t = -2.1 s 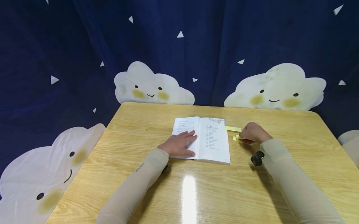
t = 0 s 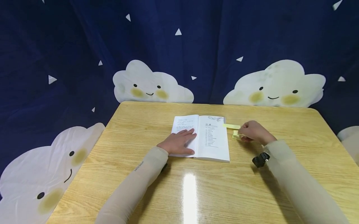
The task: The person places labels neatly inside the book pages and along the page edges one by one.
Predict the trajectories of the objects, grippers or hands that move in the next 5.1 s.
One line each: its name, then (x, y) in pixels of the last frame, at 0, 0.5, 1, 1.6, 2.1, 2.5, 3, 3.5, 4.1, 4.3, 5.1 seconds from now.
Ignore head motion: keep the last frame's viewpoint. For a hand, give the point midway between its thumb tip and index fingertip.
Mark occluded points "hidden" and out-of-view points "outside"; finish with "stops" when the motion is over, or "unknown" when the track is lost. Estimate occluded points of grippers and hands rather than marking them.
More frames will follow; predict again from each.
yellow sticky label: (236, 133) (227, 138) (225, 138) (224, 139) (225, 139) (225, 139) (227, 141) (228, 140) (233, 140) stops
right hand: (241, 134) (231, 136) (229, 138) (229, 139) (230, 139) (230, 138) (227, 142) (229, 142) (233, 137) (241, 133) (248, 138)

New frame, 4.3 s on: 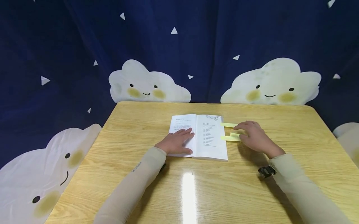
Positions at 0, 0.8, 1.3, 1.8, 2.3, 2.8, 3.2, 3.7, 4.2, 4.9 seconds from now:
yellow sticky label pad: (235, 135) (238, 136) (247, 136) stops
right hand: (239, 132) (246, 137) (254, 138) (255, 135) (254, 135) (254, 135) (254, 135) (253, 135) (251, 136) (255, 135)

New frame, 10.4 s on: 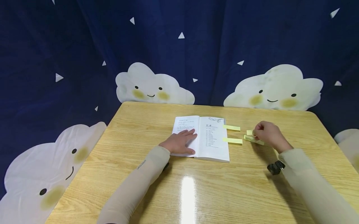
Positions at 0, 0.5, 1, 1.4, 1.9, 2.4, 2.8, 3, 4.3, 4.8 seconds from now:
yellow sticky label: (250, 133) (238, 143) (229, 151) (226, 152) (226, 153) (227, 153) (227, 153) (226, 153) (227, 154) (229, 155)
right hand: (255, 132) (242, 140) (233, 149) (230, 152) (230, 153) (231, 152) (231, 152) stops

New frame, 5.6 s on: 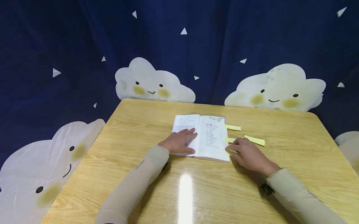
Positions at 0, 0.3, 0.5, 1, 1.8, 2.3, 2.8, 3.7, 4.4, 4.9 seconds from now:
yellow sticky label: (230, 140) (230, 140) (230, 140) (230, 140) (230, 140) (234, 134) (234, 132) (217, 114) (197, 117) (182, 120)
yellow sticky label: (228, 153) (230, 154) (228, 152) (228, 152) (228, 152) (229, 148) (231, 147) (217, 128) (189, 131) (167, 132)
right hand: (231, 151) (231, 153) (232, 150) (231, 150) (232, 150) (231, 142) (230, 139) (215, 133) (201, 131) (200, 138)

